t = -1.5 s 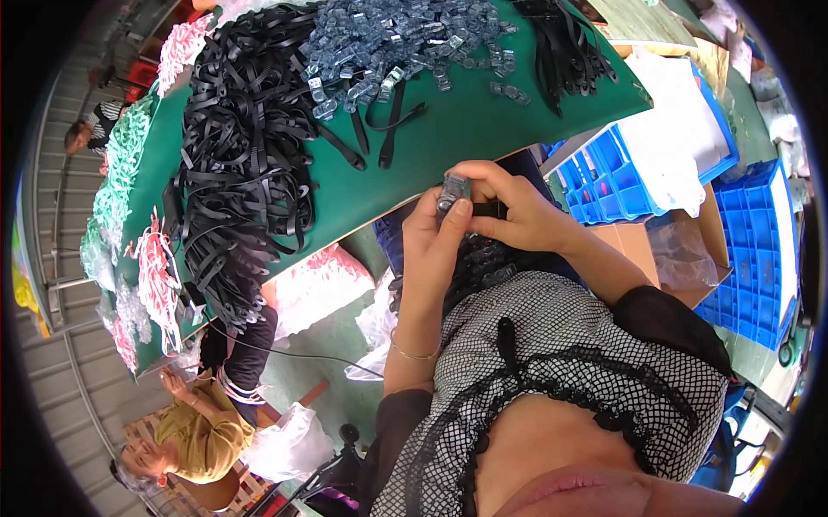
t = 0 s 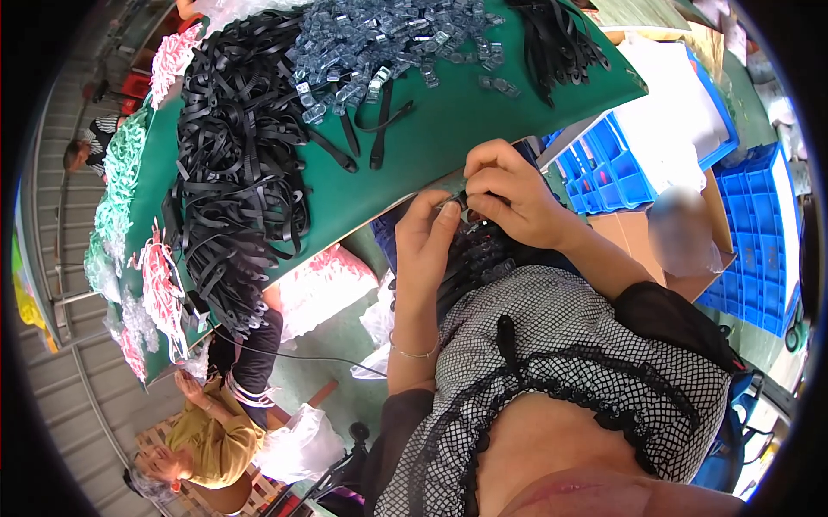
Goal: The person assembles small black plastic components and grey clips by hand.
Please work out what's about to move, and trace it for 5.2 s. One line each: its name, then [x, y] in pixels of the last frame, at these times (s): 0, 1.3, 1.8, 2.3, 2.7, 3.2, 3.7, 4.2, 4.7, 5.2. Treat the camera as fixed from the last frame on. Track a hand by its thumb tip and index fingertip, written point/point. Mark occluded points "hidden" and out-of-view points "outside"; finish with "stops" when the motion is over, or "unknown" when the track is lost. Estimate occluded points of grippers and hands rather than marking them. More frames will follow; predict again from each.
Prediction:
black strap: [476, 207] [472, 201] [470, 220] [490, 242] [498, 215] [490, 211] [472, 261] hidden hidden hidden
black strap: hidden hidden hidden hidden hidden hidden hidden hidden [547, 57] [514, 82]
grey translucent clip: [457, 206] [459, 209] [467, 227] [475, 247] [474, 236] [472, 223] hidden hidden hidden hidden
left hand: [452, 207]/[456, 200] [466, 212]/[450, 198] [478, 223]/[467, 211] [470, 243]/[480, 245] [472, 218]/[481, 224] [465, 224]/[479, 228] [437, 292]/[433, 278] [432, 310]/[422, 290] [451, 276]/[442, 258] [515, 128]/[518, 116]
right hand: [476, 204]/[476, 191] [474, 210]/[478, 196] [484, 211]/[495, 220] [499, 228]/[512, 246] [484, 233]/[471, 209] [487, 232]/[477, 210] [520, 252]/[516, 235] [538, 37]/[545, 31] [541, 30]/[541, 23] [540, 86]/[517, 68]

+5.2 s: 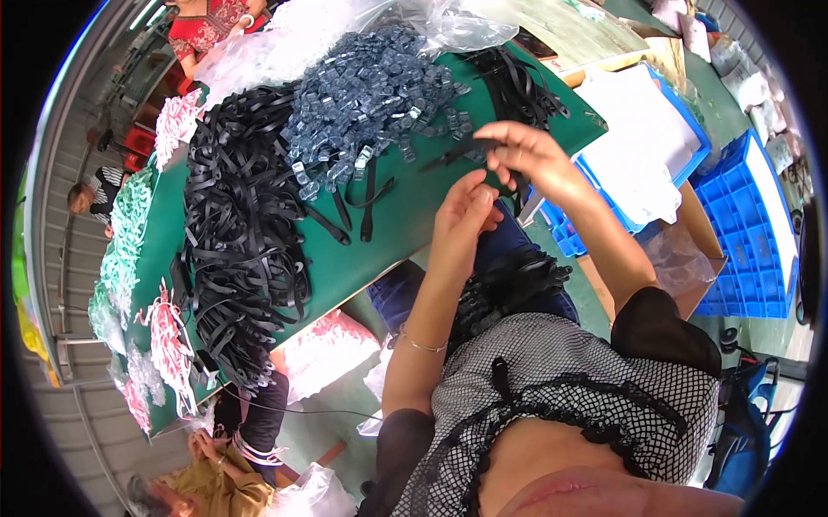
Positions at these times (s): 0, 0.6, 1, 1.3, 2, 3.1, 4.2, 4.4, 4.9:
black strap: [476, 151] [455, 220] [468, 225] [501, 206] [564, 195] [548, 230] [520, 237] [525, 234] [514, 249]
grey translucent clip: hidden hidden hidden hidden hidden [517, 230] [493, 238] [499, 247] [487, 258]
left hand: [481, 193]/[484, 180] [415, 215]/[420, 201] [465, 228]/[461, 216] [480, 210]/[483, 191] [485, 164]/[476, 156] [505, 222]/[521, 234] [488, 243]/[493, 246] [486, 249]/[492, 247] [476, 244]/[484, 241]
right hand: [499, 150]/[478, 137] [490, 222]/[475, 209] [468, 242]/[450, 211] [497, 220]/[486, 204] [554, 207]/[544, 211] [543, 232]/[524, 225] [508, 237]/[508, 230] [528, 231]/[519, 240] [497, 257]/[496, 246]

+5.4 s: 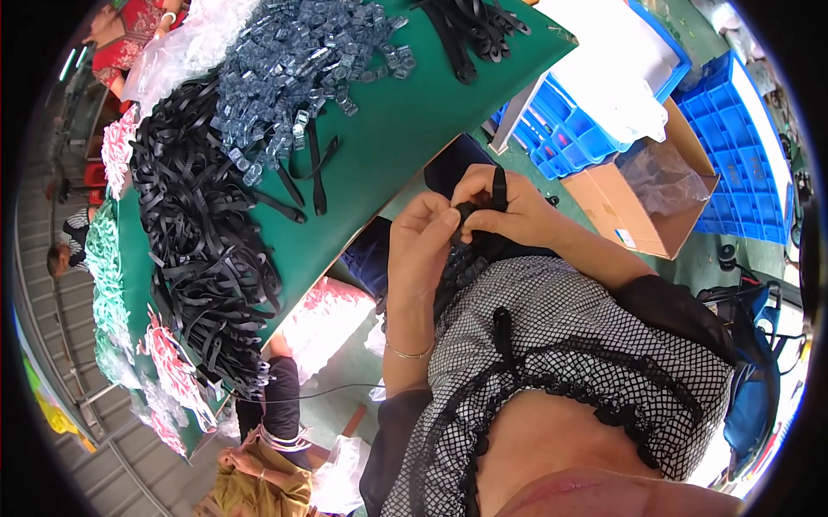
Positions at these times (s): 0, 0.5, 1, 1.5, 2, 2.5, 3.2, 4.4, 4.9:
black strap: [484, 203] [482, 200] [495, 219] [488, 216] [475, 202] [476, 192] [468, 212] [466, 214] [467, 219]
grey translucent clip: [458, 215] [463, 227] [467, 241] [452, 227] [448, 222] hidden hidden hidden hidden
grey translucent clip: hidden hidden hidden hidden hidden [402, 188] [447, 210] [455, 216] [441, 234]
left hand: [448, 208]/[453, 212] [466, 216]/[462, 216] [455, 242]/[467, 246] [447, 216]/[466, 226] [432, 227]/[452, 222] [424, 206]/[426, 196] [432, 216]/[456, 232] [450, 221]/[454, 210] [430, 226]/[435, 226]
right hand: [468, 218]/[462, 207] [474, 192]/[479, 195] [479, 229]/[494, 244] [469, 236]/[455, 211] [466, 226]/[456, 204] [465, 195]/[459, 175] [464, 190]/[465, 204] [477, 211]/[476, 207] [460, 232]/[452, 215]

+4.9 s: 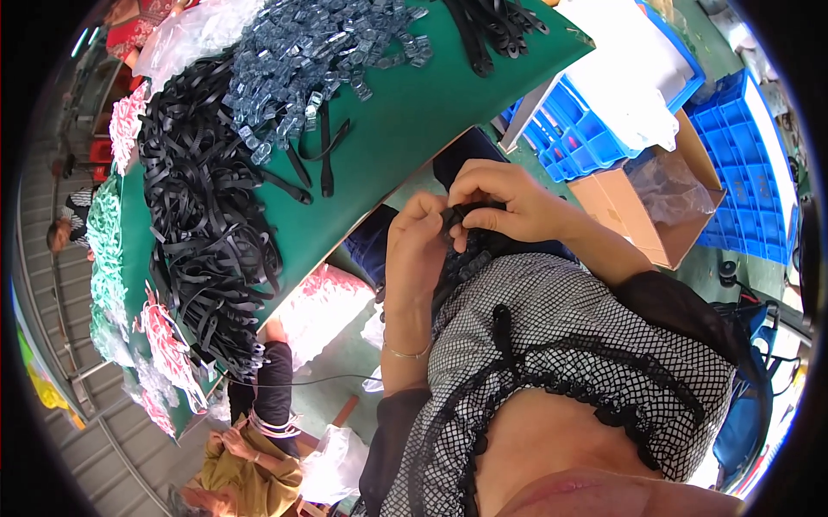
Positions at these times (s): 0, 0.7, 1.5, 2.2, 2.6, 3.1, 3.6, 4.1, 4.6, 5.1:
black strap: [476, 208] [461, 213] [481, 211] [475, 198] [446, 256] hidden hidden hidden hidden hidden
black strap with buckle: hidden hidden hidden hidden hidden hidden [484, 41] [469, 128] [521, 121] [524, 122]
left hand: [439, 213]/[444, 213] [462, 216]/[451, 202] [447, 219]/[467, 227] [437, 228]/[457, 221] [416, 315]/[413, 298] [413, 314]/[404, 298] [482, 182]/[482, 171] [476, 137]/[490, 134] [457, 140]/[456, 124] [407, 82]/[405, 74]
right hand: [468, 221]/[462, 203] [469, 205]/[478, 204] [462, 228]/[454, 205] [474, 215]/[461, 193] [499, 242]/[494, 228] [469, 43]/[489, 33] [496, 58]/[486, 39] [508, 113]/[494, 133] [508, 87]/[481, 98] [511, 109]/[498, 118]

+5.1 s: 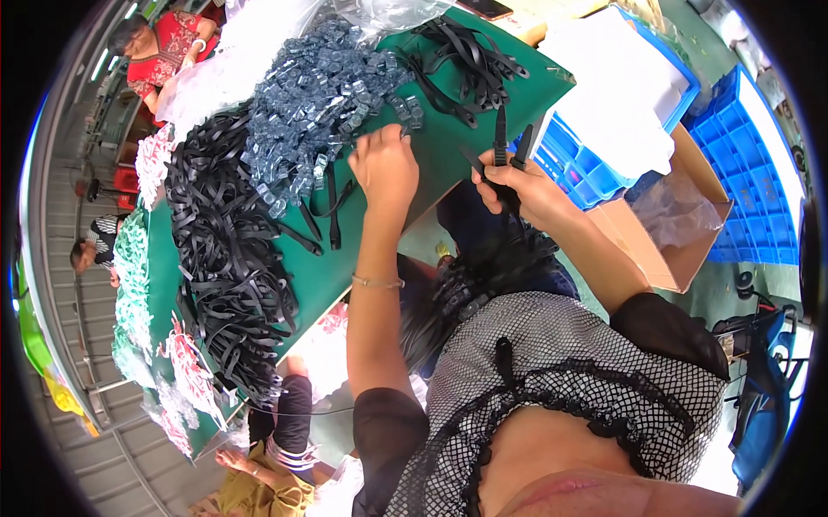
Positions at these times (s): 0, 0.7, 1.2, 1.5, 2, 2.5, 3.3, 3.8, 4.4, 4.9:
black strap with buckle: [502, 176] [468, 218] [465, 225] [463, 229] [463, 229] [463, 244] [461, 253] [469, 251] [468, 254] [466, 259]
grey translucent clip: hidden [429, 246] [436, 254] [434, 257] [437, 261] [430, 272] [429, 282] [442, 275] [439, 278] [437, 281]
left hand: [401, 141]/[399, 133] [413, 247]/[432, 253] [414, 252]/[437, 259] [417, 256]/[438, 259] [432, 263]/[435, 263] [421, 261]/[426, 253] [416, 277]/[425, 277] [436, 275]/[437, 271] [450, 285]/[449, 289] [424, 285]/[441, 290]
right hand: [488, 165]/[478, 174] [452, 230]/[456, 239] [444, 241]/[448, 248] [442, 247]/[441, 251] [447, 245]/[449, 245] [440, 263]/[439, 254] [442, 280]/[437, 265] [441, 258]/[439, 253] [445, 274]/[458, 282] [445, 283]/[447, 279]

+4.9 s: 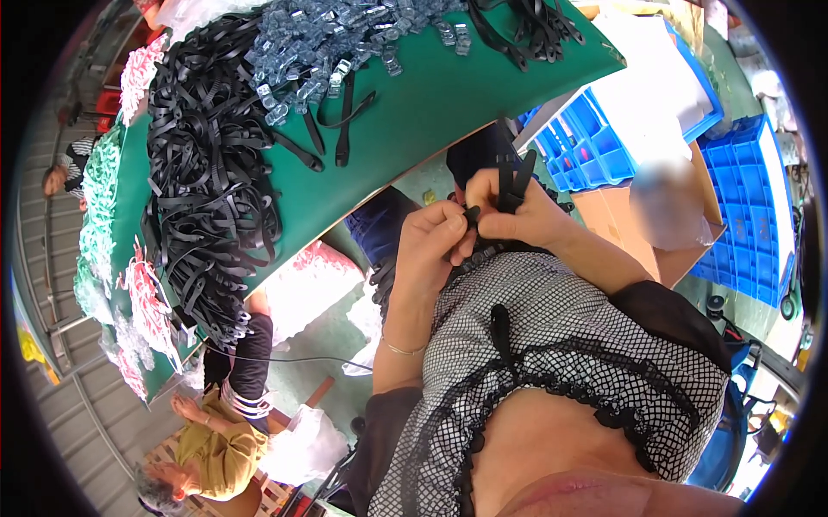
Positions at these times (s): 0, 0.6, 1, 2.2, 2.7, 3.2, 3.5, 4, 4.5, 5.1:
black strap with buckle: [505, 199] [503, 187] [496, 163] [477, 170] [477, 171] [476, 175] [473, 188] [487, 178] [490, 184] [490, 170]
grey translucent clip: hidden hidden [426, 201] [447, 197] [449, 205] [458, 209] [447, 199] [453, 203] [457, 207] [459, 200]
left hand: [453, 218]/[467, 229] [447, 216]/[469, 220] [410, 204]/[424, 190] [432, 200]/[448, 220] [435, 211]/[462, 217] [443, 216]/[466, 224] [449, 201]/[450, 197] [446, 206]/[452, 190] [448, 205]/[451, 208] [456, 211]/[442, 193]
right hand: [476, 220]/[477, 217] [473, 219]/[465, 198] [472, 189]/[459, 191] [472, 185]/[472, 196] [470, 188]/[469, 199] [470, 196]/[466, 205] [470, 191]/[474, 184] [472, 200]/[465, 189] [467, 219]/[464, 199] [475, 181]/[476, 193]

